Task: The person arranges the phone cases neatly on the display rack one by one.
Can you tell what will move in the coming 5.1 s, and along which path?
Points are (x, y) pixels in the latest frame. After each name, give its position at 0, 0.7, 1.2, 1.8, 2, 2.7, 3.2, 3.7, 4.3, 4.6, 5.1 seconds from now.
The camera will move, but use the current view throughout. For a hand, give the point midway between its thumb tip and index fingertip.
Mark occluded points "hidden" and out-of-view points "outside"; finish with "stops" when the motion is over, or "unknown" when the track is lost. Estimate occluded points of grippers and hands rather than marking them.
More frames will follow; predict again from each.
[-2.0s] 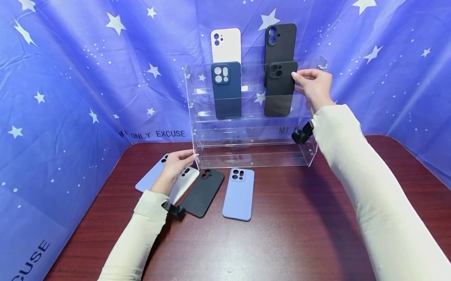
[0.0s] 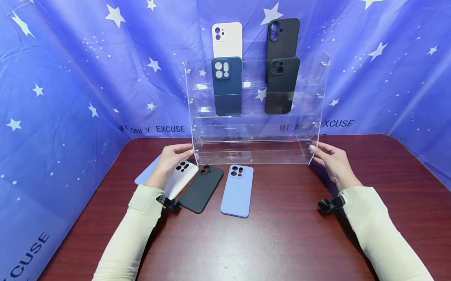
lavender-blue phone case: (149, 170) (149, 170) (149, 170) (159, 170) (159, 170) (161, 170) (160, 171) (158, 170) (158, 168) (159, 161) (188, 152)
left hand: (195, 148) (171, 156) (167, 157) (165, 160) (166, 161) (169, 162) (167, 161) (163, 156) (163, 151) (163, 146) (188, 139)

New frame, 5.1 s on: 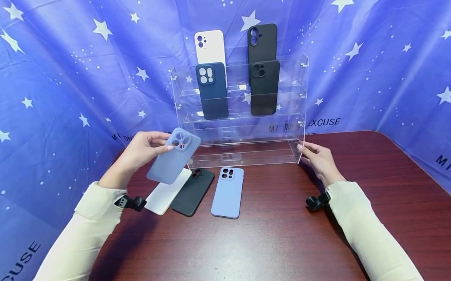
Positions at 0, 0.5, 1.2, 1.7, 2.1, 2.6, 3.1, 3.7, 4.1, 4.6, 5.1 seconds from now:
lavender-blue phone case: (174, 155) (208, 141) (240, 105) (249, 94) (253, 101) (271, 110) (271, 114) stops
left hand: (175, 143) (205, 128) (234, 98) (242, 88) (246, 94) (264, 100) (265, 106) (259, 108) (237, 112) (201, 142) (178, 161)

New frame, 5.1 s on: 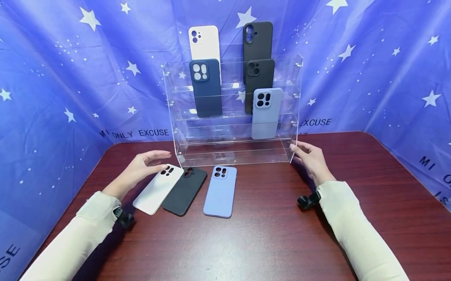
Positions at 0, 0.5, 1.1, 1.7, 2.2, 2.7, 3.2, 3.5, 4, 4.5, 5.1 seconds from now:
cream-white phone case: (159, 189) (159, 189) (158, 189) (159, 189) (159, 189) (156, 189) (153, 184) (156, 174) (172, 152) (190, 119) (197, 93)
left hand: (170, 160) (164, 167) (169, 173) (171, 175) (171, 172) (164, 167) (159, 159) (158, 149) (169, 126) (176, 95) (178, 78)

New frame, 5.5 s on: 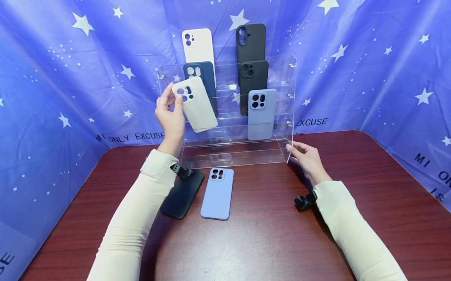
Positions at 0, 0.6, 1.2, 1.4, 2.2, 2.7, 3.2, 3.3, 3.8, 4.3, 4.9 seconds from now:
cream-white phone case: (195, 105) (199, 117) (205, 119) stops
left hand: (178, 87) (188, 100) (193, 103) (192, 105) (183, 147) (185, 170) (188, 175) (188, 176) (192, 178) (194, 181) (193, 177)

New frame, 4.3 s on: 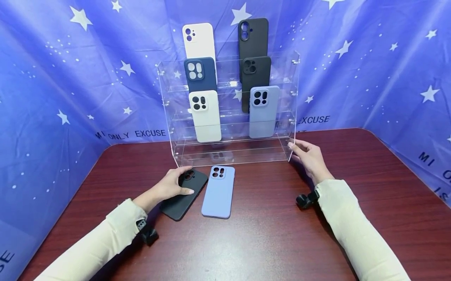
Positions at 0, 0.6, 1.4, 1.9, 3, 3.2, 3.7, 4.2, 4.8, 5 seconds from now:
black phone case: (184, 194) (183, 197) (183, 183) (215, 154) (253, 122) (253, 129) (262, 138) stops
left hand: (195, 179) (193, 175) (187, 157) (207, 128) (241, 109) (243, 114) (255, 121) (258, 124) (257, 125) (252, 129)

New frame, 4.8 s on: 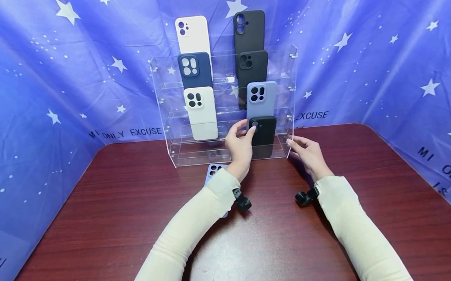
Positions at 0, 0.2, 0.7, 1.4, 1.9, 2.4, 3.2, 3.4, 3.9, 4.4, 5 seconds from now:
light blue phone case: (213, 174) (213, 174) (213, 174) (215, 191) (216, 191) (217, 193) (219, 205) (218, 204) (214, 176) (201, 122) (196, 127)
left hand: (254, 122) (250, 126) (229, 153) (217, 172) (220, 170) (225, 175) (224, 176) (223, 173) (213, 143) (186, 98) (182, 106)

